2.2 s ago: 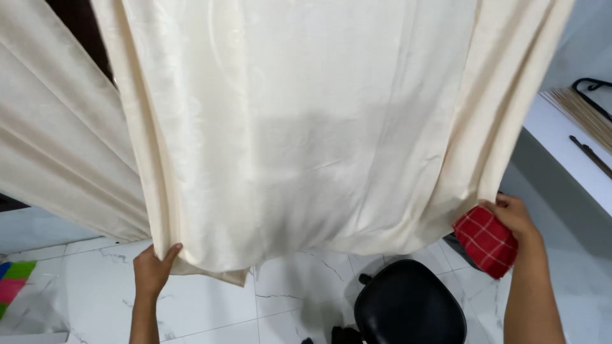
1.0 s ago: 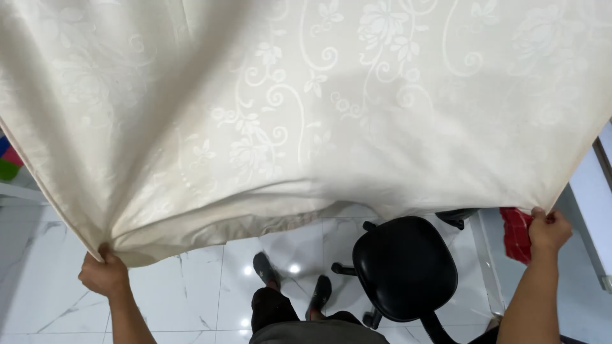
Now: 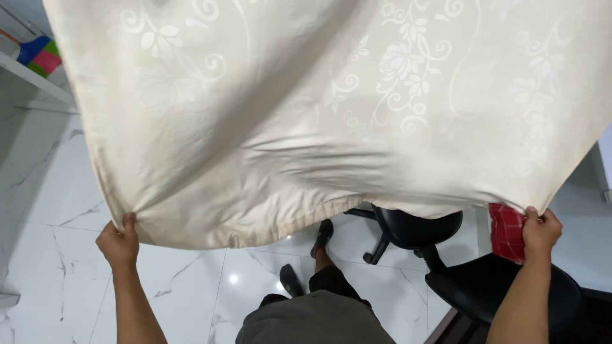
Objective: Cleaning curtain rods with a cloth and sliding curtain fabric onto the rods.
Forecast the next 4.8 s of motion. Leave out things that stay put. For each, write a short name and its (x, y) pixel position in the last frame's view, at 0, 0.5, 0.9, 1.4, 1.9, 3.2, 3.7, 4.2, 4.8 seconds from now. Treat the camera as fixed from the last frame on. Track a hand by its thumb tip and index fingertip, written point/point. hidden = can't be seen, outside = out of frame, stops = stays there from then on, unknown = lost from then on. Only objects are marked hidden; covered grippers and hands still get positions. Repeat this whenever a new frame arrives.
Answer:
cream floral curtain: (320, 110) (313, 125) (342, 142) (338, 152) (330, 149) (355, 73) stops
red checkered cloth: (507, 232) (490, 264) (472, 275) (461, 285) (466, 281) (360, 230) (371, 222) (403, 220) (403, 221)
black office chair: (421, 226) (421, 226) (421, 226) (421, 226) (421, 226) (421, 226) (483, 273) (464, 289) (451, 277)
left hand: (143, 215)/(140, 222) (106, 241)/(107, 248) (168, 241)/(162, 242) (160, 229)/(157, 232) (168, 218)/(161, 219) (361, 233)/(358, 223) (371, 223)/(369, 211) (401, 221)/(399, 213) (403, 222)/(398, 214)
right hand: (522, 207)/(522, 209) (505, 240)/(509, 237) (490, 252)/(497, 252) (487, 257)/(491, 259) (485, 252)/(488, 253) (393, 227)/(394, 224) (442, 266)/(441, 247) (414, 293)/(412, 275) (412, 253)/(417, 246)

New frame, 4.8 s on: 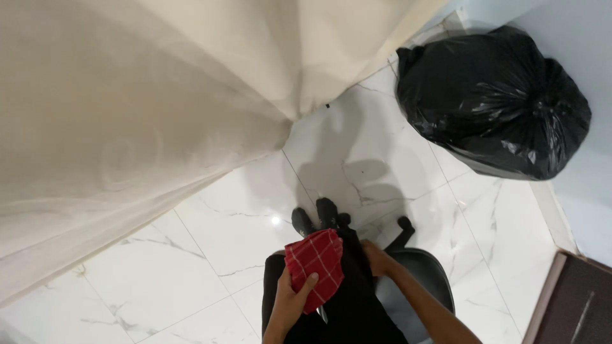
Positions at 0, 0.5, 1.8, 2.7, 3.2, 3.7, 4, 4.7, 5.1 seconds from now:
red checkered cloth: (316, 268) (311, 256) (233, 272) hidden hidden (299, 225) (304, 230) (115, 282) (58, 301)
black office chair: (419, 285) (391, 288) hidden hidden hidden hidden hidden hidden hidden
thin inner metal curtain rod section: hidden hidden hidden outside outside outside hidden (108, 265) (55, 288)
thick outer metal curtain rod section: hidden hidden hidden outside outside outside outside (289, 274) (239, 269)
left hand: (313, 272)/(306, 258) (311, 262)/(304, 246) (223, 285)/(221, 256) unknown
right hand: (368, 259)/(369, 243) (382, 254)/(404, 260) (288, 247)/(260, 214) outside outside outside outside (271, 267)/(269, 261) (254, 260)/(253, 253)

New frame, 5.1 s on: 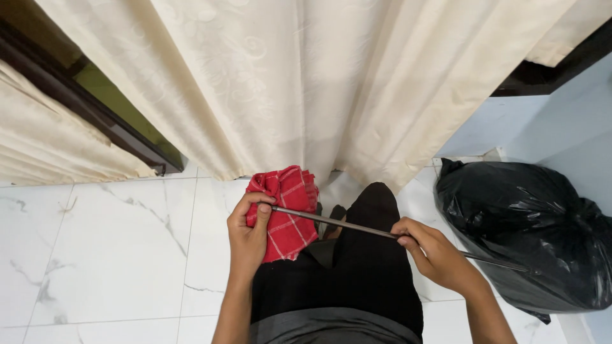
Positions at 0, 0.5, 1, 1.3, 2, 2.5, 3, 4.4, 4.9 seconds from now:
red checkered cloth: (285, 212) (297, 211) (277, 202) (239, 163) (334, 231) (344, 236) (380, 258) (408, 206) (415, 223)
thin inner metal curtain rod section: (271, 207) (251, 214) (251, 200) (243, 171) (329, 237) (336, 239) (370, 254) (311, 253) (327, 256)
thick outer metal curtain rod section: (397, 237) (406, 243) (499, 284) outside outside outside hidden hidden hidden
left hand: (268, 201)/(272, 203) (278, 206)/(286, 197) (230, 180)/(260, 187) (195, 152)/(224, 152) (304, 196)/(325, 210) (312, 205)/(333, 217) (372, 228)/(385, 238) (360, 243)/(359, 234) (354, 248)/(349, 254)
right hand: (399, 240)/(396, 236) (407, 248)/(407, 242) (485, 286)/(484, 279) outside/(599, 332) outside outside (408, 287)/(377, 246) (436, 222)/(424, 204) (446, 209)/(415, 204)

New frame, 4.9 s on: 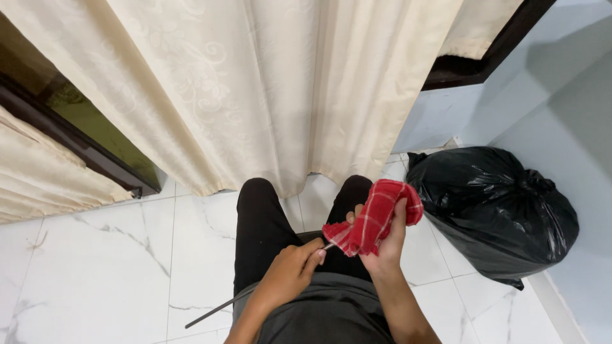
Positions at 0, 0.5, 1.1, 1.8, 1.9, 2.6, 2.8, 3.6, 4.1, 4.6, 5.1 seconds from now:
red checkered cloth: (378, 218) (371, 212) (380, 227) (478, 171) (479, 171) (428, 150) (380, 177) (314, 236) (310, 231) (342, 199) (368, 176)
thin inner metal curtain rod section: (298, 263) (285, 259) (319, 260) (380, 219) (381, 219) (376, 198) (375, 185) (383, 126) (390, 129) (387, 149) (366, 165)
left hand: (323, 250)/(319, 258) (321, 247)/(316, 249) (333, 257)/(329, 264) (292, 258)/(286, 263) (292, 258)/(287, 266) (304, 265)/(308, 274) (311, 256)/(315, 268) (309, 244)/(302, 229) (305, 243)/(288, 221) (310, 246)/(296, 227) (308, 241)/(315, 251)
right hand: (404, 200)/(376, 199) (398, 194)/(371, 193) (412, 199)/(382, 210) (521, 160)/(478, 166) (523, 159)/(482, 162) (466, 158)/(448, 137) (402, 186)/(390, 174) (336, 235)/(324, 224) (336, 226)/(323, 216) (362, 207)/(351, 198) (393, 183)/(379, 173)

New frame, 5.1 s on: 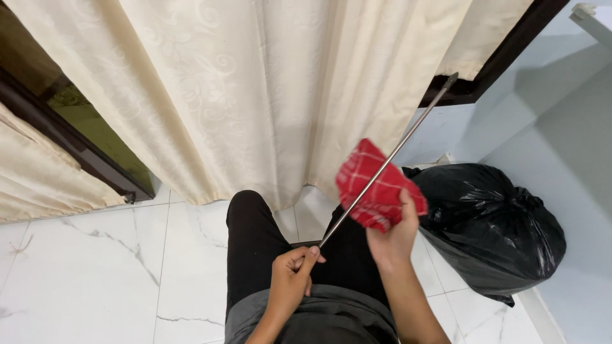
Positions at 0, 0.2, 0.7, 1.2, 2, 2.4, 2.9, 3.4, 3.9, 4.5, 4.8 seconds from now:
red checkered cloth: (379, 185) (414, 204) (371, 161) (374, 173) (357, 218) (393, 235) (405, 206) (396, 230) (412, 228) (534, 237) (489, 293)
thin inner metal curtain rod section: (378, 174) (360, 159) (353, 189) (343, 210) (327, 239) (321, 231) (320, 254) (326, 267) (342, 265) (428, 244) outside
left hand: (316, 246)/(322, 257) (314, 240)/(320, 254) (296, 258)/(299, 265) (276, 272)/(276, 282) (260, 287)/(258, 298) (249, 284)/(246, 293) (235, 298)/(232, 307) (237, 304)/(231, 313) (254, 297)/(249, 298) (294, 236)/(291, 232) (433, 175)/(428, 170)
right hand: (403, 193)/(389, 183) (380, 226)/(375, 220) (360, 190)/(369, 162) (350, 201)/(371, 168) (343, 243)/(356, 211) (395, 245)/(402, 225) (408, 215)/(415, 192) (409, 231)/(409, 220) (427, 219)/(423, 215) (551, 242)/(538, 246) (517, 300)/(500, 307)

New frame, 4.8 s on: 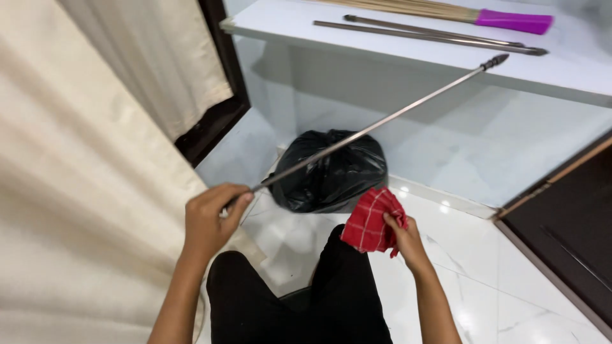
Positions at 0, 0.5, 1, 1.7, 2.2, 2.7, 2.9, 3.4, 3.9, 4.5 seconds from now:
red checkered cloth: (374, 222) (425, 240) (418, 237) (405, 235) (392, 239) (404, 220) (395, 207) (396, 193) (380, 186) (409, 170)
thin inner metal curtain rod section: (363, 132) (465, 3) (468, 18) (400, 23) stops
thick outer metal curtain rod section: (430, 37) (430, 37) (430, 37) (429, 37) (425, 8) (440, 175) (412, 174) (421, 174) (413, 157) (386, 194)
left hand: (252, 192)/(246, 191) (351, 41)/(346, 38) (366, 48)/(357, 49) (321, 31)/(320, 26) (309, 24)/(312, 24) (328, 240)/(320, 255) (323, 252)/(316, 268) (317, 255)/(317, 260) (314, 251)/(313, 254) (301, 257)/(296, 259)
right hand: (388, 212)/(386, 224) (440, 233)/(436, 248) (431, 233)/(427, 249) (420, 231)/(415, 245) (408, 237)/(403, 246) (417, 231)/(405, 221) (404, 225)/(391, 210) (404, 208)/(395, 185) (392, 198)/(379, 221) (416, 182)/(403, 180)

